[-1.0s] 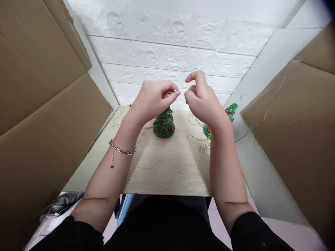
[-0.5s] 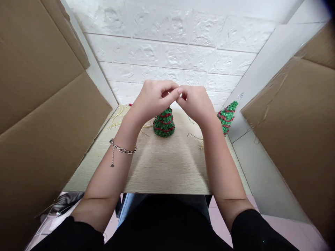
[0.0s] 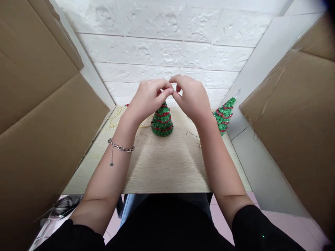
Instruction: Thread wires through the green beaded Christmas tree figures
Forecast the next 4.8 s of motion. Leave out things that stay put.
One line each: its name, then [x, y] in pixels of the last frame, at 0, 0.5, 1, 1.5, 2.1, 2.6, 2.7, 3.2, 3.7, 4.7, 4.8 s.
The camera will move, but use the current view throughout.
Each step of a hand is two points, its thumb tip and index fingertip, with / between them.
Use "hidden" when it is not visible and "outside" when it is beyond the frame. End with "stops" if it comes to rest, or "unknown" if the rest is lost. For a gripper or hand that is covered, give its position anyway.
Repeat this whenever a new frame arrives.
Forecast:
green beaded Christmas tree: [162, 121] [162, 121] [162, 121] [162, 121] [161, 120] [161, 120] [161, 120] [161, 120] [148, 97] [132, 97] [134, 98]
left hand: [172, 91]/[174, 95] [172, 94]/[174, 98] [172, 97]/[172, 100] [170, 98]/[169, 102] [166, 111]/[161, 98] [167, 117]/[168, 111] [167, 117]/[167, 111] [169, 116]/[166, 111] [149, 83]/[145, 82] [133, 75]/[130, 76] [133, 76]/[131, 78]
right hand: [173, 90]/[169, 90] [174, 95]/[172, 98] [172, 98]/[173, 105] [165, 104]/[170, 111] [165, 102]/[166, 106] [161, 105]/[165, 106] [160, 105]/[166, 106] [157, 106]/[170, 111] [177, 86]/[176, 102] [156, 111]/[159, 112] [160, 105]/[164, 106]

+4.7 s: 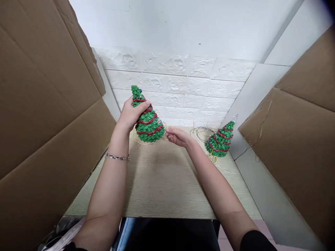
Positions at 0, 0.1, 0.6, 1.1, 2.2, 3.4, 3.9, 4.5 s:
green beaded Christmas tree: [147, 119] [148, 120] [156, 125] [158, 131] [164, 131] [165, 128] [166, 127] [162, 124]
thin yellow wire: [165, 130] [168, 129] [174, 114] [178, 111] [183, 114] [186, 118] [184, 129] [183, 131]
left hand: [151, 103]/[146, 103] [150, 103]/[147, 104] [155, 106]/[154, 108] [152, 113]/[160, 114] [161, 111]/[166, 114] [164, 104]/[166, 112] [166, 105]/[167, 111] [157, 98]/[162, 109]
right hand: [165, 131]/[167, 132] [169, 125]/[172, 126] [162, 120]/[164, 123] [168, 113]/[167, 116] [166, 117]/[167, 120] [168, 118]/[167, 122] [173, 114]/[167, 107] [169, 115]/[174, 109]

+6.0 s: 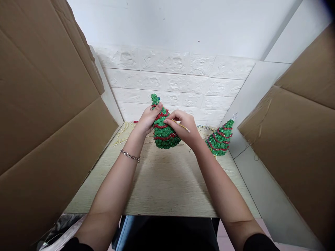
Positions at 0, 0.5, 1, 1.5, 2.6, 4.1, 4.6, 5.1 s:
green beaded Christmas tree: [164, 127] [163, 126] [163, 126] [164, 126] [163, 126] [156, 114] [167, 113] [158, 114]
thin yellow wire: [181, 126] [179, 124] [174, 116] [168, 115] hidden hidden hidden hidden
left hand: [162, 102]/[165, 110] [162, 102]/[164, 109] [162, 102]/[164, 109] [161, 101]/[164, 110] [163, 102]/[165, 110] [142, 87]/[150, 96] [167, 104]/[162, 94] [155, 93]/[151, 95]
right hand: [165, 120]/[167, 122] [164, 120]/[166, 122] [166, 117]/[166, 119] [166, 116]/[167, 118] [166, 117]/[166, 118] [177, 109]/[170, 108] [185, 107]/[171, 109] [166, 131]/[168, 135]

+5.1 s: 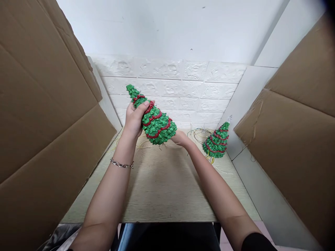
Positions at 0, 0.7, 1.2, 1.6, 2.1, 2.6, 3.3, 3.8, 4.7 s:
green beaded Christmas tree: [154, 119] [156, 127] [158, 128] [156, 127] [154, 126] [152, 123] [153, 118] [153, 119] [155, 116]
thin yellow wire: hidden [180, 116] [164, 126] [160, 129] [160, 131] [158, 134] hidden hidden [162, 124]
left hand: [150, 100]/[147, 102] [158, 109]/[156, 110] [162, 110]/[158, 111] [160, 108]/[155, 111] [160, 109]/[155, 111] [154, 105]/[149, 108] [152, 102]/[148, 107] [153, 102]/[148, 107] [148, 100]/[149, 104]
right hand: [164, 135]/[166, 139] [181, 114]/[180, 118] [167, 125]/[166, 127] [161, 129]/[159, 131] [159, 131]/[157, 135] [161, 134]/[160, 137] [151, 133]/[156, 133] [154, 131]/[156, 131] [162, 120]/[166, 110]

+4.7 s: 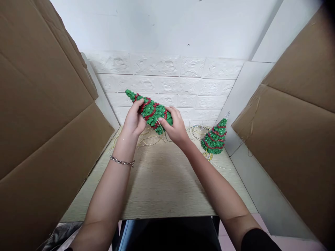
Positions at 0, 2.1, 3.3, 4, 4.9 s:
green beaded Christmas tree: [152, 114] [138, 113] [149, 117] stops
thin yellow wire: [160, 122] [154, 159] [168, 114] [166, 119] [162, 122]
left hand: [145, 98]/[146, 101] [125, 96]/[129, 102] [142, 98]/[141, 103] [143, 97]/[144, 103] [148, 99]/[146, 102]
right hand: [160, 118]/[164, 108] [163, 164]/[161, 163] [167, 115]/[165, 117] [172, 120]/[173, 122] [163, 122]/[161, 124]

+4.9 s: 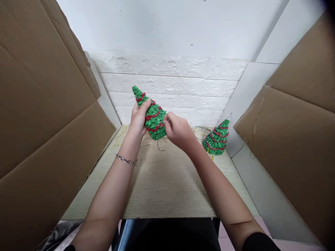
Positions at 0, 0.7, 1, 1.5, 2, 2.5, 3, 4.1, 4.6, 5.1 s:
green beaded Christmas tree: [153, 117] [149, 115] [150, 116] [152, 117] [152, 117] [151, 117] [157, 120] [157, 113] [147, 114] [138, 110]
thin yellow wire: [164, 122] [160, 124] [160, 125] [164, 121] [166, 123] [164, 119] [163, 124] hidden hidden [166, 137]
left hand: [151, 98]/[149, 101] [141, 95]/[140, 102] [144, 96]/[142, 102] [149, 98]/[146, 103] [149, 98]/[148, 104] [147, 98]/[146, 104] [158, 101]/[154, 105] [153, 99]/[150, 105] [138, 95]/[141, 101] [121, 94]/[129, 98]
right hand: [166, 121]/[163, 124] [169, 124]/[174, 133] [161, 133]/[171, 140] [170, 118]/[170, 122] [161, 125]/[165, 124] [170, 119]/[169, 121] [163, 125]/[164, 129] [147, 140]/[149, 138] [160, 122]/[157, 122] [167, 142]/[169, 141]

